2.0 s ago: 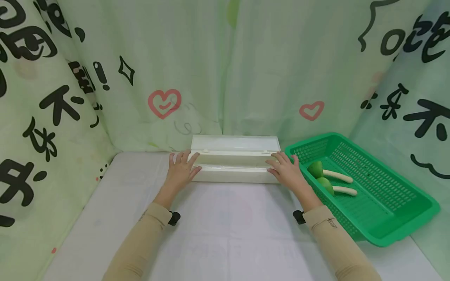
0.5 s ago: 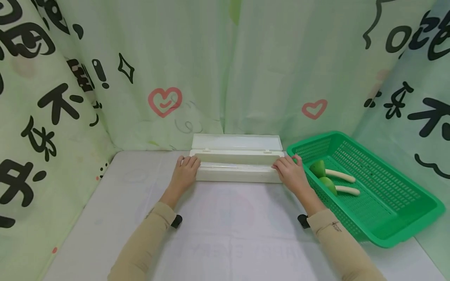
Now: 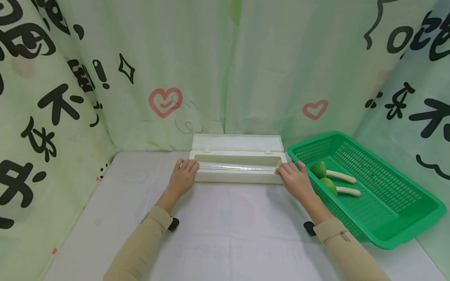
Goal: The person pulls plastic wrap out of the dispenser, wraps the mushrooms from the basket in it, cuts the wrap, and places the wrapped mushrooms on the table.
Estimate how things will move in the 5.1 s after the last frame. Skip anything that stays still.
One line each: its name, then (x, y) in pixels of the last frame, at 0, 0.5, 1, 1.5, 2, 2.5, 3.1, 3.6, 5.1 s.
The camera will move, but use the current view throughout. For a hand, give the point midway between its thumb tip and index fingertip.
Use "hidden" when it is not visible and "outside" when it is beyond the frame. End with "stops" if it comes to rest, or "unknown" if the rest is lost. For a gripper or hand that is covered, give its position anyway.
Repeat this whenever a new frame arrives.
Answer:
clear plastic wrap: (238, 167) (238, 166) (238, 166) (239, 165) (239, 164) (240, 163) (240, 163) (239, 163) (236, 195)
left hand: (203, 166) (203, 165) (202, 163) (200, 162) (198, 160) (197, 158) (194, 157) (191, 156) (181, 201)
right hand: (281, 170) (283, 168) (287, 165) (289, 163) (291, 162) (294, 160) (298, 158) (301, 157) (293, 220)

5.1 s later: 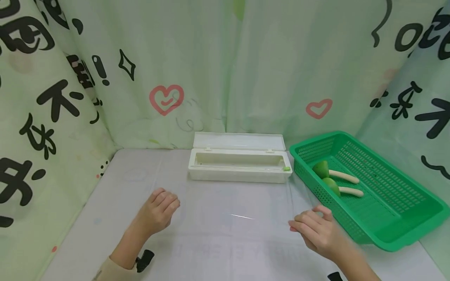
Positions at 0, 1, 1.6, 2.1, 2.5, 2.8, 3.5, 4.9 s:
green-capped mushroom with white stem: (341, 189) (341, 189) (341, 189) (341, 189) (341, 189) (341, 189) (341, 189) (334, 183)
clear plastic wrap: (238, 195) (238, 204) (238, 206) (239, 206) (239, 205) (239, 205) (237, 199) (237, 199)
left hand: (182, 201) (195, 232) (198, 235) (200, 232) (204, 228) stops
right hand: (296, 222) (285, 244) (280, 246) (282, 244) (282, 240) (285, 231) (341, 172) (332, 179)

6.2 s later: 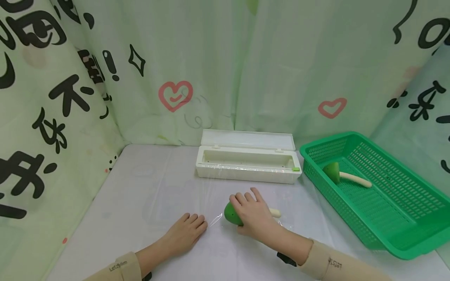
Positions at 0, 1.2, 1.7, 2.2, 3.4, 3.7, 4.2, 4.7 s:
green-capped mushroom with white stem: (246, 214) (235, 220) (237, 221) (239, 221) (239, 221) (239, 216) (240, 209) (241, 204)
clear plastic wrap: (246, 199) (246, 199) (246, 199) (246, 199) (245, 199) (245, 195) (246, 193) (246, 189)
left hand: (211, 227) (211, 226) (210, 226) (211, 227) (210, 225) (208, 222) (210, 216) (211, 204)
right hand: (241, 211) (232, 217) (235, 219) (263, 217) (285, 226) (285, 222) (285, 214) (283, 202)

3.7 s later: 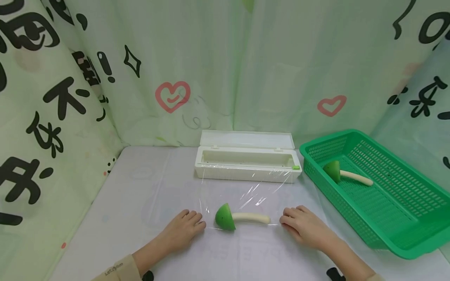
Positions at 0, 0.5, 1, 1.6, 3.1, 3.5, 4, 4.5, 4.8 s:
green-capped mushroom with white stem: (239, 217) (240, 210) (241, 205) (241, 199) (241, 191) stops
clear plastic wrap: (244, 198) (245, 196) (245, 191) (245, 189) (246, 183) stops
left hand: (208, 224) (209, 217) (211, 205) (214, 189) (223, 181) (237, 190) (238, 188) (240, 187) (241, 186)
right hand: (285, 222) (285, 214) (284, 202) (278, 197) (252, 197) (252, 193) (252, 193) stops

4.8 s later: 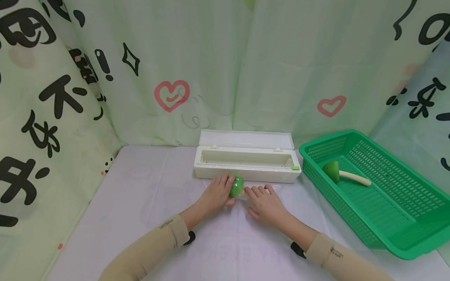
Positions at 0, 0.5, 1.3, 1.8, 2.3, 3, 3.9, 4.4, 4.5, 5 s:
green-capped mushroom with white stem: (243, 191) (243, 186) (242, 176) (242, 172) (242, 182) (244, 193) (242, 198) (242, 203) (242, 204) (243, 210)
clear plastic wrap: (248, 181) (247, 179) (246, 172) (246, 168) (247, 174) (248, 181) (248, 184) (248, 188) (248, 188) (248, 191)
left hand: (240, 186) (240, 183) (237, 173) (237, 170) (236, 178) (237, 187) (233, 191) (232, 196) (232, 198) (231, 204)
right hand: (253, 196) (255, 188) (256, 176) (259, 172) (259, 183) (261, 195) (260, 201) (261, 205) (261, 206) (262, 213)

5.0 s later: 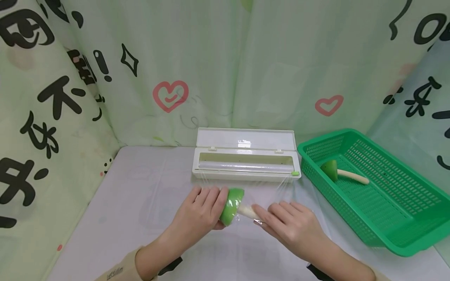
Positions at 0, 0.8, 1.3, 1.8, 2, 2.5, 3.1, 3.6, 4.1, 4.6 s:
green-capped mushroom with white stem: (242, 209) (240, 223) (237, 230) (237, 225) (236, 221) (238, 211) (238, 204) (237, 195) (238, 191) (238, 187)
clear plastic wrap: (247, 190) (246, 197) (244, 200) (244, 198) (244, 196) (245, 191) (244, 187) (244, 183) (244, 179) (245, 178)
left hand: (230, 203) (232, 218) (233, 229) (233, 225) (233, 223) (239, 208) (242, 201) (241, 192) (240, 190) (240, 185)
right hand: (262, 212) (260, 224) (254, 232) (252, 226) (251, 222) (253, 211) (251, 201) (248, 197) (247, 189) (250, 186)

